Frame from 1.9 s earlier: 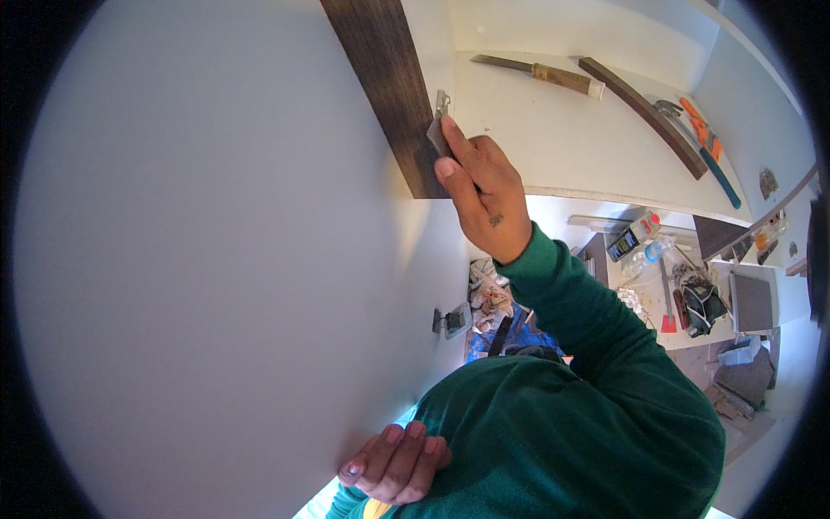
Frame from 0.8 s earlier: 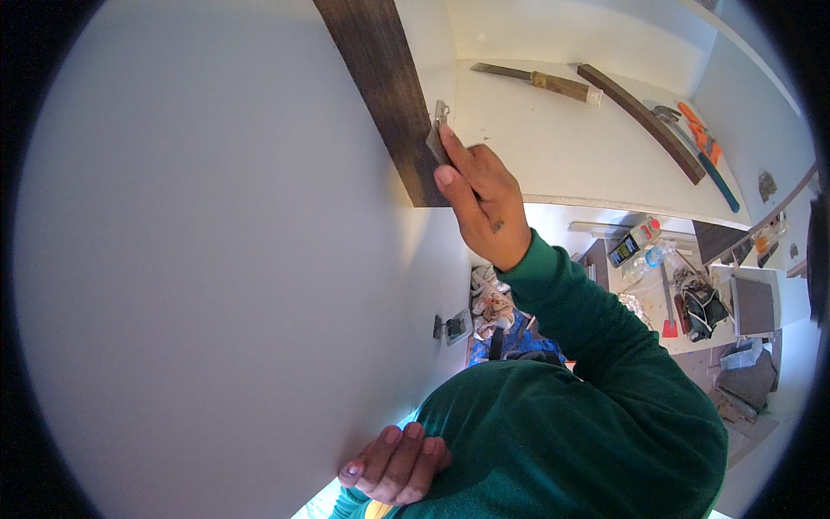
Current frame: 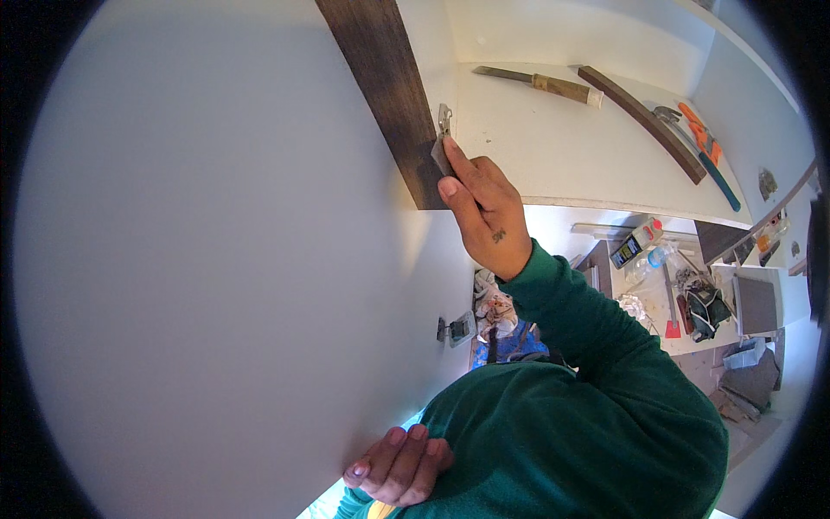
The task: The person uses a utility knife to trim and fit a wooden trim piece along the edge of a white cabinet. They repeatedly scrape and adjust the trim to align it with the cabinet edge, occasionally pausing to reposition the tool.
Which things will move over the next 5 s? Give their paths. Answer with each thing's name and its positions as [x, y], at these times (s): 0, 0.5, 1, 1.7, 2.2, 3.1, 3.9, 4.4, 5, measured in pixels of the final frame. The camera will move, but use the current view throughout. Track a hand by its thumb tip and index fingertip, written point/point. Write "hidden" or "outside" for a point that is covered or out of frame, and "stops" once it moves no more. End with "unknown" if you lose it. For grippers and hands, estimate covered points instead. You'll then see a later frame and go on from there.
flat metal cutting blade with white lettering: [446, 163] [446, 163] [436, 138] [565, 128] [606, 153] [588, 157] [554, 127] [542, 138] [592, 153]
left hand: [438, 449]/[431, 446] [434, 449]/[430, 444] [433, 446]/[429, 442] [415, 438]/[423, 437] [407, 426]/[412, 427] [371, 126]/[384, 112] [496, 345]/[491, 352] [555, 364]/[574, 364] [463, 445]/[457, 455]
right hand: [442, 181]/[446, 136] [442, 184]/[445, 139] [434, 167]/[439, 115] [547, 114]/[527, 112] [596, 130]/[581, 135] [572, 133]/[574, 154] [559, 139]/[549, 154] [544, 148]/[539, 165] [575, 129]/[569, 142]

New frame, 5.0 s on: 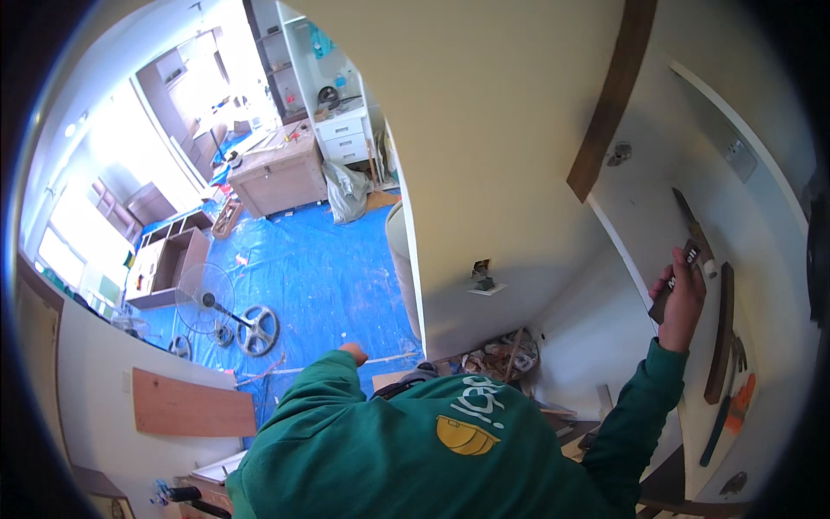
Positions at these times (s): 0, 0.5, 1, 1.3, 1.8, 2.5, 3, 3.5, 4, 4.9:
left hand: [369, 356]/[356, 357] [383, 378]/[373, 379] [390, 377]/[380, 377] [387, 375]/[378, 374] [389, 376]/[380, 376] [380, 376]/[371, 375] [381, 375]/[371, 374] [381, 370]/[375, 369] [507, 301]/[497, 296] [635, 246]/[635, 217]

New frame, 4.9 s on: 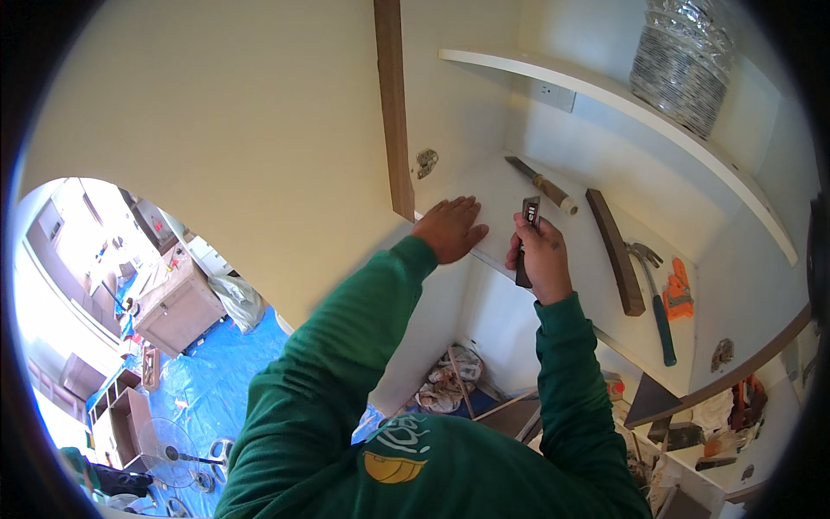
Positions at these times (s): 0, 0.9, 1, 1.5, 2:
left hand: [482, 229]/[474, 204] [395, 213]/[409, 172] [391, 202]/[406, 159] [393, 192]/[410, 157] [388, 134]/[406, 99]

